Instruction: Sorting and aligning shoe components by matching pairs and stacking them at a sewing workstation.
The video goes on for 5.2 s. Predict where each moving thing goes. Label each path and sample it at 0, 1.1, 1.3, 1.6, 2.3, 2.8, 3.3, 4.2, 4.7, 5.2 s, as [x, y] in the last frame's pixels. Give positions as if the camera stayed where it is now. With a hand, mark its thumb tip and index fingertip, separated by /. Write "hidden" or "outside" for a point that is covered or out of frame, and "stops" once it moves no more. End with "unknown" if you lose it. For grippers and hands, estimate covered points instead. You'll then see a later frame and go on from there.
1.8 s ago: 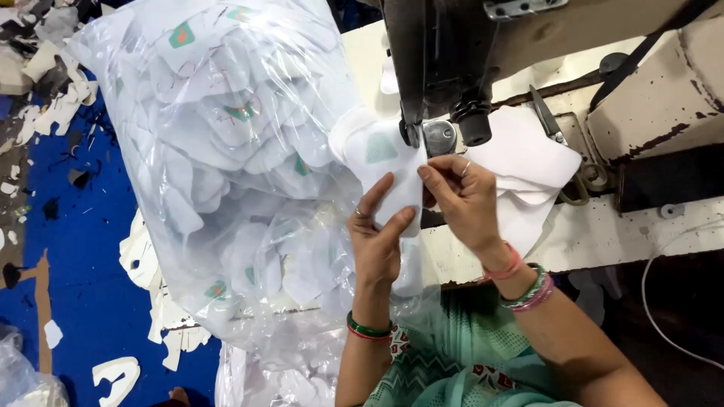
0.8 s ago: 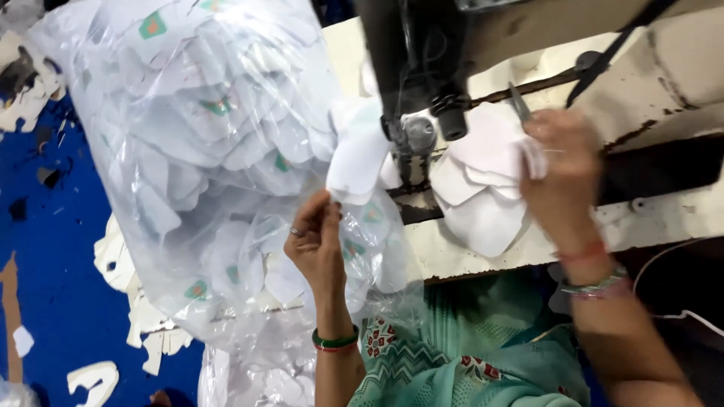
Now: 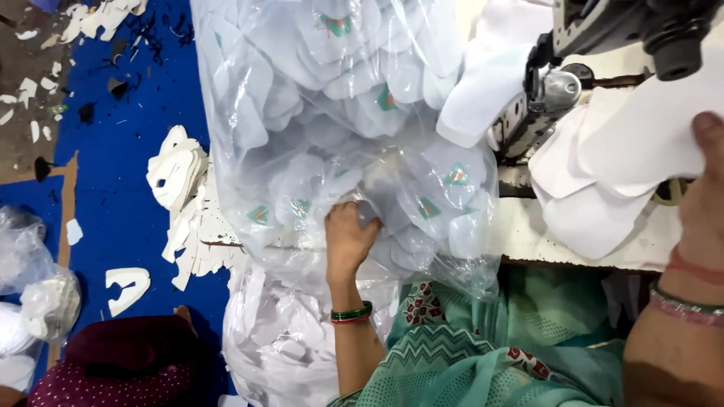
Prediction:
white shoe tongue with green logo: [385, 203] [520, 243] [522, 242] [507, 247] [466, 210] [471, 208] [480, 128] [475, 76] [478, 71] [474, 63]
left hand: [376, 220]/[362, 202] [500, 239]/[505, 214] [502, 240]/[512, 215] [496, 240]/[470, 180] [466, 212]/[461, 203] [473, 207]/[469, 199] [484, 115]/[479, 109] [502, 124]/[489, 101] [503, 124]/[489, 90] [507, 106]/[489, 69]
right hand: [692, 127]/[696, 103] [579, 231]/[549, 211] [563, 239]/[542, 216] [551, 242]/[538, 217] [526, 246]/[528, 231] [523, 258]/[525, 230] [524, 173]/[518, 148] outside outside [570, 198]/[570, 183]

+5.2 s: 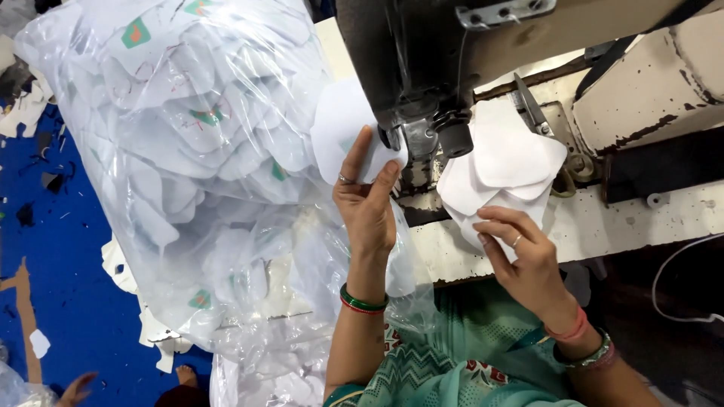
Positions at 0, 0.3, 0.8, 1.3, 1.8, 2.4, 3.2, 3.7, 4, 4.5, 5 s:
white shoe tongue with green logo: [353, 133] [341, 138] [350, 158] [354, 158] [346, 146] [351, 164] [363, 169] [361, 144] [355, 144] [364, 145] [364, 145]
plain white lining piece: [512, 149] [512, 149] [512, 149] [512, 149] [512, 149] [512, 149] [512, 149] [512, 149] [512, 149] [512, 149] [555, 126]
left hand: [397, 167]/[370, 133] [407, 192]/[360, 136] [388, 198]/[366, 166] [395, 194]/[376, 157] [393, 172]/[368, 137] [383, 198]/[354, 167] [395, 213]/[370, 165] [388, 195]/[367, 145] [339, 197]/[326, 177] [282, 290]/[285, 273] [332, 272]/[321, 250]
right hand: [484, 236]/[478, 224] [444, 233]/[438, 222] [398, 188]/[396, 197] [410, 174]/[406, 178] [415, 183]/[411, 186] [394, 179]/[388, 193] [431, 158]/[428, 153] outside [719, 119]/[718, 112] [534, 173]/[544, 143] [590, 135]/[588, 130]

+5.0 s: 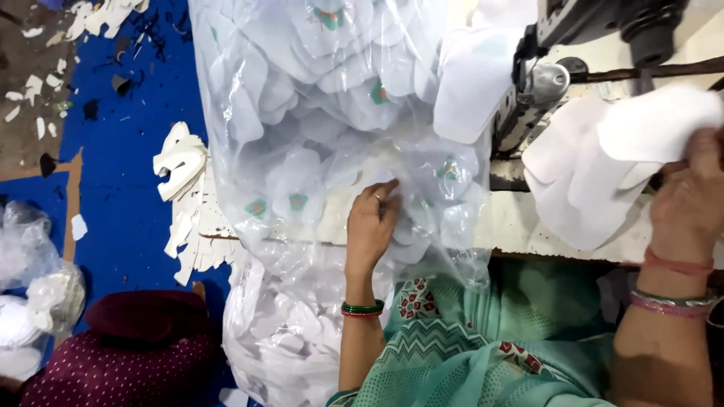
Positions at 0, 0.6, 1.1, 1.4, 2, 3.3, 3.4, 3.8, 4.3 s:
white shoe tongue with green logo: hidden hidden [369, 228] [401, 202] [561, 182] [532, 212] [526, 217] [507, 219] [494, 215]
plain white lining piece: [658, 124] [609, 160] [597, 184] [619, 168] outside hidden hidden hidden hidden
left hand: [394, 206]/[391, 183] [379, 203]/[359, 171] [312, 231]/[299, 206] [391, 209]/[378, 193] [552, 205]/[539, 172] [537, 219]/[517, 169] [527, 216]/[513, 180] [514, 215]/[508, 203] [500, 212]/[494, 196]
right hand: [698, 137]/[697, 132] [614, 180]/[631, 179] [611, 199]/[609, 184] [618, 206]/[623, 185] [723, 220]/outside [548, 246]/[547, 222] [550, 246]/[550, 223] [546, 247]/[542, 225] [550, 245]/[536, 233]

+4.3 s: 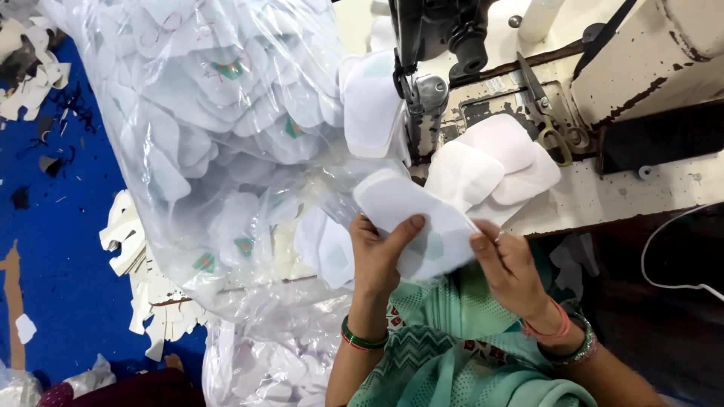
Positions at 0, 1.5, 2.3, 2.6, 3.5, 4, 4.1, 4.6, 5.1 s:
white shoe tongue with green logo: [416, 224] [407, 232] [400, 173] [379, 120] [366, 94] [370, 95] [374, 92] [362, 82] [350, 106]
left hand: [418, 220]/[411, 207] [406, 227]/[398, 215] [399, 156]/[393, 149] [379, 102]/[372, 95] [394, 134]/[379, 111] [406, 140]/[383, 109] [409, 135]/[385, 103] [407, 117]/[378, 84] [417, 161]/[371, 112]
right hand: [469, 240]/[458, 231] [469, 244]/[475, 232] [449, 197]/[443, 172] [426, 145]/[421, 117] unknown

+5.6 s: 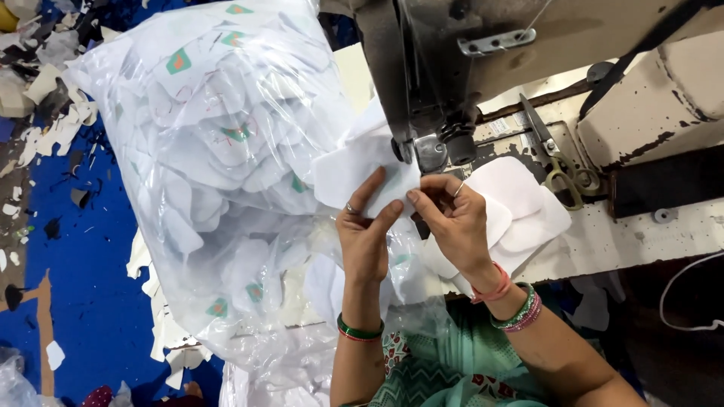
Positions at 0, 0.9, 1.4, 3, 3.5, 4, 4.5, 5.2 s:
white shoe tongue with green logo: [364, 175] [362, 171] [361, 177] [381, 164] [367, 160] stops
white shoe tongue with green logo: hidden hidden hidden hidden hidden [345, 310] [345, 310] [323, 293]
plain white lining piece: [493, 220] [493, 220] [493, 220] [493, 220] [493, 220] [457, 314] [441, 328] [401, 337]
left hand: [398, 206]/[383, 174] [406, 184]/[380, 157] [359, 194]/[347, 176] [407, 208]/[384, 166] [381, 238]/[378, 233] [492, 302]/[482, 264] [324, 295]/[327, 275] [315, 293]/[283, 275]
right hand: [413, 194]/[414, 188] [429, 196]/[423, 197] [396, 189]/[392, 199] unknown

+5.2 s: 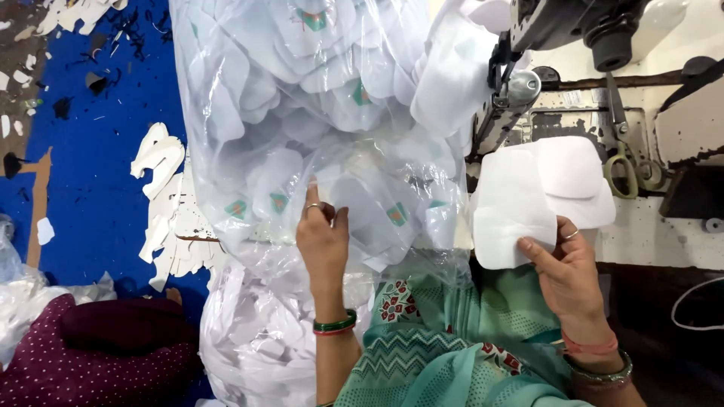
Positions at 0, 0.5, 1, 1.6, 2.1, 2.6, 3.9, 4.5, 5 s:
white shoe tongue with green logo: [356, 213] [475, 227] [486, 224] [476, 227] [473, 205] [459, 112] [456, 84] [453, 79] [435, 97]
plain white lining piece: [512, 209] [508, 160] hidden hidden hidden hidden hidden hidden hidden
left hand: [348, 210]/[321, 183] [454, 205]/[453, 195] [474, 199]/[469, 189] [484, 225]/[482, 215] [483, 192]/[479, 187] [461, 86]/[457, 86] [483, 130]/[470, 99] [497, 115]/[470, 76] [460, 134]/[447, 104]
right hand: [529, 242]/[538, 218] [517, 246]/[506, 223] [511, 248]/[499, 225] [508, 252]/[506, 225] [515, 245]/[508, 220] [501, 146]/[492, 121] outside [536, 195]/[538, 178] [479, 130]/[472, 142]

